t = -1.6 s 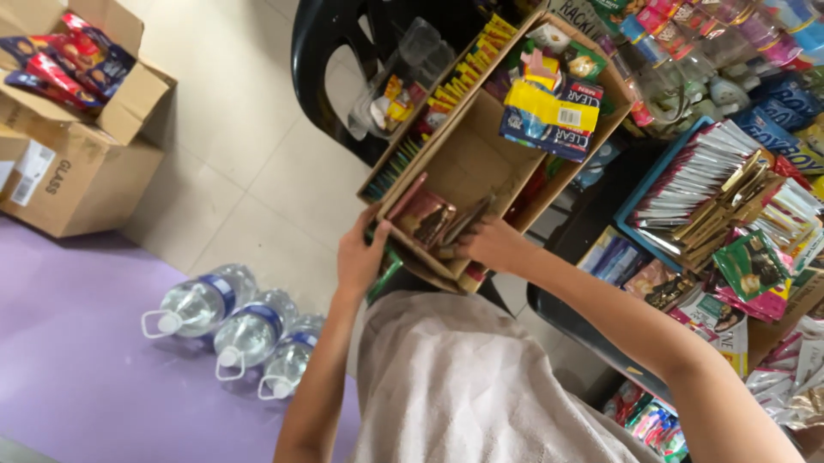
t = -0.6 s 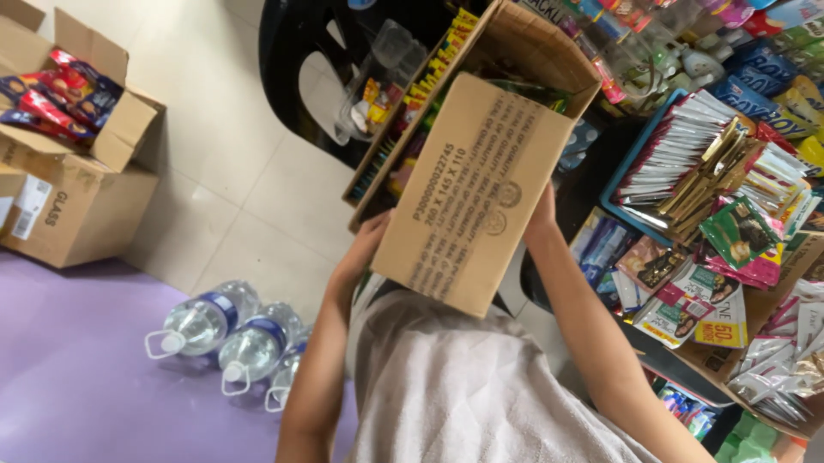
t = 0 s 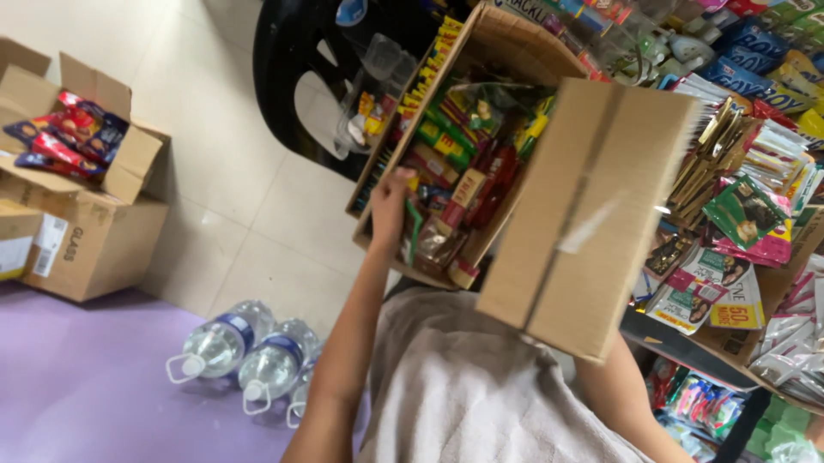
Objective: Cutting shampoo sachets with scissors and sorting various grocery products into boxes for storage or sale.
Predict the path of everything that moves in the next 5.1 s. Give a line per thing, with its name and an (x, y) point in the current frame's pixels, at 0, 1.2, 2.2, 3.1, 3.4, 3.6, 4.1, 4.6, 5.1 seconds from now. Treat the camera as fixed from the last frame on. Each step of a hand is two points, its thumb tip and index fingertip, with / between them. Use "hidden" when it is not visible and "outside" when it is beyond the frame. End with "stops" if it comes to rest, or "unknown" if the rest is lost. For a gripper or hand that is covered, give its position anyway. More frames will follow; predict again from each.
small open cardboard box: (590, 219) (800, 357) outside (805, 364) (789, 375) (769, 380) (741, 346) (772, 305) outside
white Dove sachet strip: hidden outside outside outside outside outside (767, 268) (803, 259) (815, 277)
left hand: (405, 176)/(422, 178) (744, 324)/(722, 280) (816, 381)/(804, 305) (818, 415)/(737, 352) (808, 429)/(721, 369) (787, 435)/(703, 377) (744, 391)/(676, 332) (773, 332)/(706, 269) outside/(766, 265)
right hand: (561, 170)/(537, 161) (807, 439)/(808, 429) outside outside outside outside (794, 282)/(809, 252) (786, 280)/outside outside

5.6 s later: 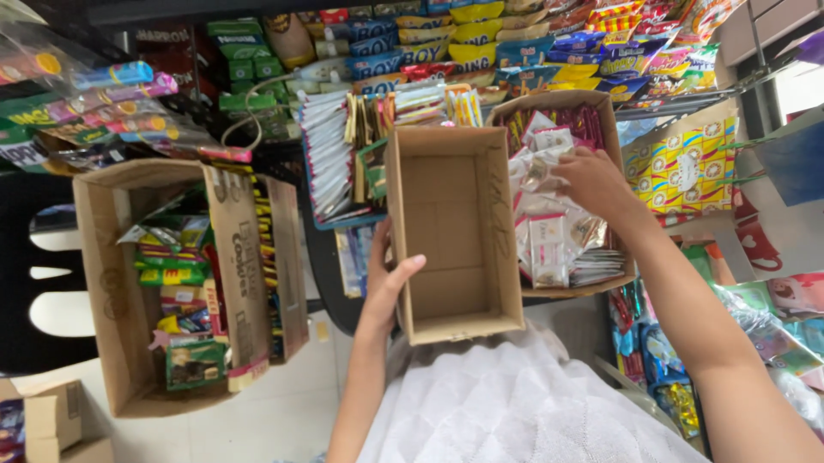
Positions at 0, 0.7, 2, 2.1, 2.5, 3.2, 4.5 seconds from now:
white Dove sachet: (541, 171) (437, 164) (449, 168) (450, 166) (450, 163) (451, 170) (435, 166)
white Dove sachet: hidden hidden hidden hidden hidden (556, 152) (445, 188)
left hand: (417, 261)/(390, 218) (428, 256)/(402, 222) (436, 260)/(409, 222) stops
right hand: (563, 194)/(555, 170) (465, 178)/(462, 157) (459, 199)/(461, 199) (463, 193)/(462, 192) (438, 197)/(416, 170) (554, 160)/(559, 148) (470, 180)/(467, 177)

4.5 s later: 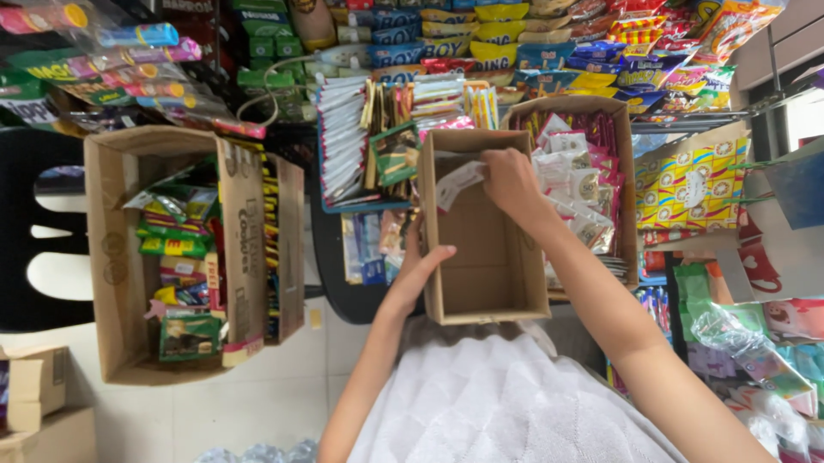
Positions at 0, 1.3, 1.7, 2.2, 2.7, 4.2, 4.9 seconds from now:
small open cardboard box: (483, 228) (479, 224) (479, 225) (480, 228) (484, 227) (501, 227) (508, 223)
white Dove sachet: (460, 181) (463, 155) (459, 157) (459, 159) (468, 157) hidden hidden
white Dove sachet: hidden hidden hidden hidden (550, 188) (446, 188) (451, 181)
left hand: (450, 250)/(423, 214) (447, 249)/(419, 211) (445, 251)/(420, 213) (444, 253)/(420, 215) (450, 254)/(424, 216) (474, 267)/(435, 239) (488, 261)/(441, 231)
right hand: (486, 175)/(483, 171) (448, 188)/(435, 167) (455, 185)/(457, 175) (449, 190)/(446, 182) (555, 207)/(567, 191) (468, 183)/(463, 184) (463, 182)/(462, 171)

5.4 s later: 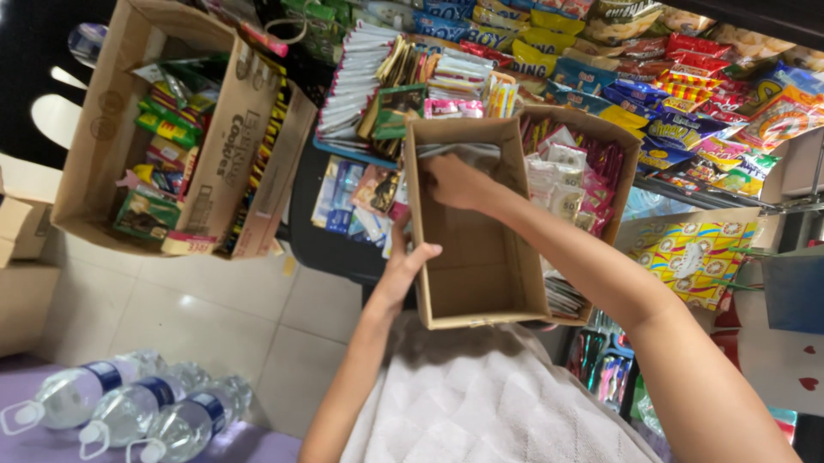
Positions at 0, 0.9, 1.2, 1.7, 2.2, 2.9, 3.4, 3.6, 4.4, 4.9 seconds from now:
small open cardboard box: (476, 224) (464, 225) (466, 223) (456, 223) (395, 276) (367, 310) (371, 306) (370, 290) (400, 136) (412, 125)
white Dove sachet: hidden (543, 220) (540, 216) (474, 177) (445, 214) (423, 273) (427, 260) (429, 271) (427, 202) (429, 181)
white Dove sachet: hidden hidden hidden hidden hidden hidden hidden hidden (505, 244) (509, 217)
left hand: (435, 248)/(411, 208) (421, 245)/(399, 211) (423, 241)/(401, 209) (419, 229)/(402, 193) (373, 217)/(384, 202) (391, 247)/(378, 230) (391, 244)/(388, 228) (400, 230)/(391, 219) (363, 160)/(287, 106) (387, 146)/(316, 95)
right hand: (431, 182)/(418, 168) (534, 195)/(539, 183) (535, 233)/(539, 217) (476, 165)/(476, 130) (441, 196)/(450, 170) (428, 299)/(408, 280) (425, 303)/(420, 281) (427, 227)/(423, 179) (485, 173)/(494, 153) (503, 237)/(510, 217)

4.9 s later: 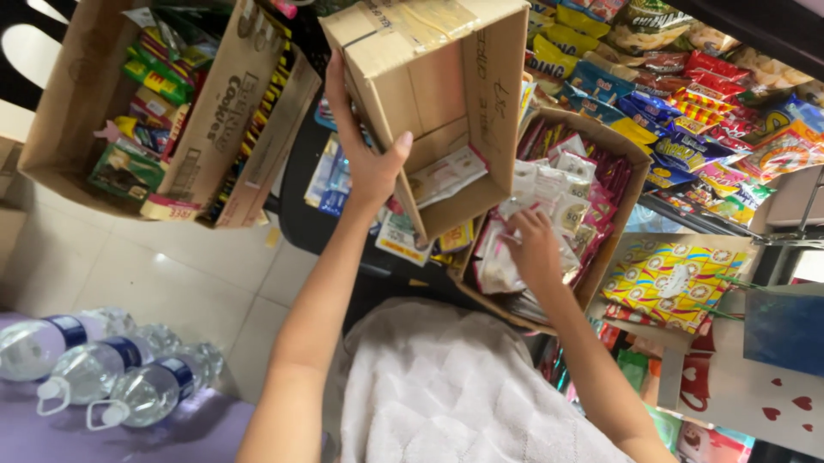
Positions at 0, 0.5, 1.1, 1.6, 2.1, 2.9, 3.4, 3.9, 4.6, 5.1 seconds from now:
small open cardboard box: (435, 113) (442, 110) (455, 110) (448, 113) (443, 116) (441, 108) (446, 108) (443, 113) (440, 118) (443, 125)
white Dove sachet: (515, 221) (453, 164) (467, 165) (464, 176) (464, 176) hidden hidden hidden hidden hidden
white Dove sachet: hidden hidden hidden hidden (512, 231) (462, 178) (450, 174) (464, 165) (454, 183) (466, 190)
left hand: (406, 132)/(336, 65) (413, 138)/(345, 68) (428, 141)/(361, 67) (428, 138)/(358, 65) (421, 135)/(351, 69) (420, 138)/(348, 70) (425, 141)/(355, 70) (414, 137)/(347, 64) (403, 131)/(349, 59) (412, 139)/(355, 72)
right hand: (504, 240)/(515, 221) (477, 153)/(485, 136) (427, 202)/(417, 184) (473, 207)/(487, 207) (516, 254)/(513, 240) (492, 188)/(497, 172) (486, 162)/(479, 151) (424, 215)/(418, 190) (422, 225)/(415, 198) (496, 234)/(496, 226)

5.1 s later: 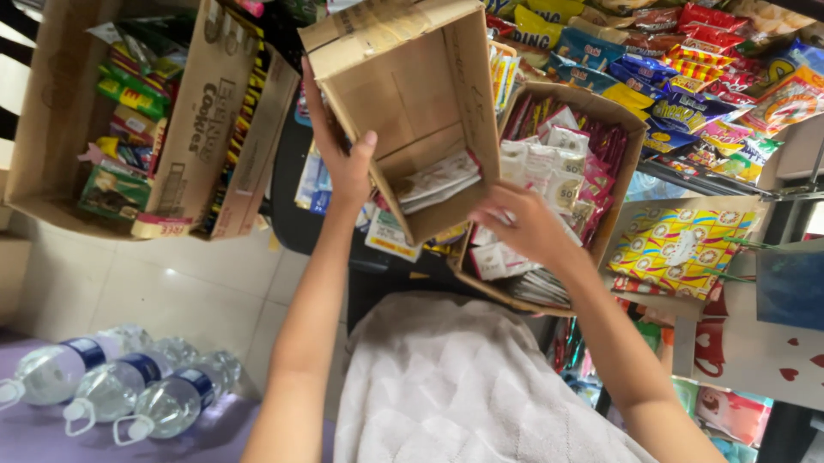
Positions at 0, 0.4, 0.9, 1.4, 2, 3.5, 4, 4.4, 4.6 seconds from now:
white Dove sachet: hidden (531, 215) (458, 168) (441, 168) (426, 188) hidden hidden hidden hidden
white Dove sachet: hidden hidden hidden hidden hidden (427, 161) (441, 170) (417, 187) (415, 191)
right hand: (477, 221)/(477, 212) (531, 224)/(533, 200) (479, 169)/(506, 136) (426, 195)/(418, 179) (410, 212)/(413, 179) (415, 209)/(412, 182) (429, 192)/(423, 186) (418, 203)/(404, 179) (421, 197)/(408, 185)

